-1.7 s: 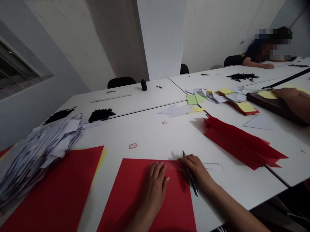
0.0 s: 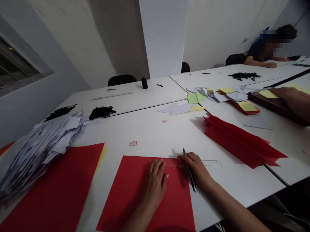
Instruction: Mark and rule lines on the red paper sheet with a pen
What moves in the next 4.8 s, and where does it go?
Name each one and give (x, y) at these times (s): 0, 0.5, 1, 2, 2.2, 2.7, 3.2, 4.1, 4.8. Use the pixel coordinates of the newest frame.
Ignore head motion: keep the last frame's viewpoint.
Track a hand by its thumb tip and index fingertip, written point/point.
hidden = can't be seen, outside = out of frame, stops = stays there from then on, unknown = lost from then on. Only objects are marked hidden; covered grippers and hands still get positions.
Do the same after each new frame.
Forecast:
black pen: (189, 170) (189, 170) (189, 170) (189, 170) (190, 171) (190, 170) (190, 170) (191, 164) (161, 147)
right hand: (181, 164)/(177, 157) (181, 165)/(177, 156) (181, 164)/(177, 158) (182, 164)/(178, 157) (182, 165)/(178, 158) (181, 165)/(178, 158) (181, 165)/(177, 157) (184, 158)/(176, 154) (152, 154)/(157, 154)

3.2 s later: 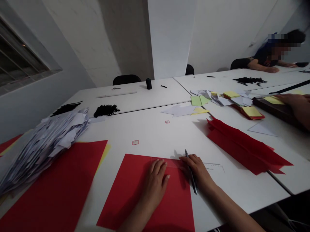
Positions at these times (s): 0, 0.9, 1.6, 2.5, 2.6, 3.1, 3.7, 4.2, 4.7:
black pen: (191, 172) (193, 166) (164, 148) (187, 159) (192, 165) (189, 169) stops
right hand: (183, 166)/(179, 158) (187, 159)/(178, 155) (154, 154)/(159, 153) (177, 154)/(174, 154) (181, 162)/(177, 158) (180, 166)/(176, 161) stops

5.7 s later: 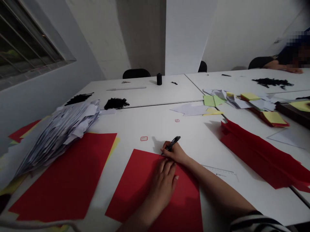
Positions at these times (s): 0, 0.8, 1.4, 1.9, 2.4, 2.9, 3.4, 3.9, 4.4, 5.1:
red paper sheet: (157, 188) (157, 188) (157, 188) (167, 190) (163, 185) (162, 186) (183, 210) (183, 206) stops
black pen: (171, 144) (173, 142) (213, 181) (213, 182) (216, 180) (221, 175) (205, 187) (199, 186) (201, 183) (201, 182)
clear plastic ruler: (199, 168) (199, 169) (200, 168) (202, 168) (210, 166) (215, 163) (195, 170) (189, 169) (191, 168) (191, 167)
left hand: (175, 176)/(177, 163) (175, 176)/(177, 164) (179, 175)/(180, 164) (150, 177)/(151, 166) (166, 183)/(162, 169) (154, 168)/(157, 159) (170, 196)/(169, 184) (175, 186)/(172, 174) (175, 187)/(174, 172) (175, 186)/(174, 171)
right hand: (162, 150)/(164, 152) (162, 146)/(166, 149) (204, 174)/(195, 168) (205, 173)/(196, 166) (214, 172)/(202, 163) (220, 168)/(209, 161) (199, 174)/(191, 172) (195, 173)/(187, 171) (196, 171)/(189, 168) (195, 171)/(188, 166)

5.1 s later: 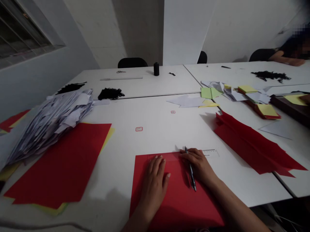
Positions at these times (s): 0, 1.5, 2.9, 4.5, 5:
black pen: (191, 169) (191, 169) (190, 169) hidden (186, 142)
clear plastic ruler: (183, 156) (183, 155) (182, 156) (177, 147) (191, 139)
left hand: (167, 173)/(166, 160) (167, 173)/(166, 160) (167, 174)/(166, 161) (159, 163)/(160, 152) unknown

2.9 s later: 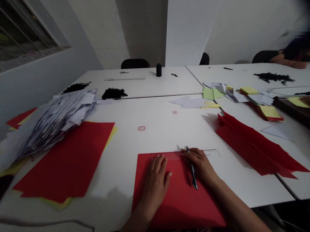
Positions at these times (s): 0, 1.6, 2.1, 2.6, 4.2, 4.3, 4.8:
red paper sheet: (175, 189) (175, 189) (175, 189) hidden (172, 177) stops
black pen: (192, 168) hidden (188, 141) (191, 144) (169, 189) (209, 191) (193, 156)
clear plastic ruler: (184, 155) (179, 147) (193, 139) (179, 140) (191, 150) (191, 150) (180, 146)
left hand: (168, 172)/(168, 159) (161, 162)/(162, 151) unknown

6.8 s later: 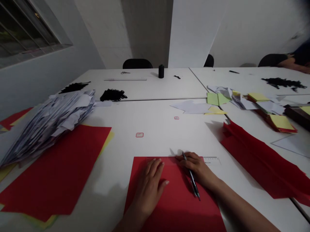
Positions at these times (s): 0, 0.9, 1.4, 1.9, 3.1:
black pen: (191, 176) (191, 176) (191, 176) (191, 176) (157, 146)
right hand: (184, 166)/(178, 165) (184, 167)/(179, 166) (184, 167)/(179, 166) (184, 166)/(178, 166) (144, 154)/(151, 154)

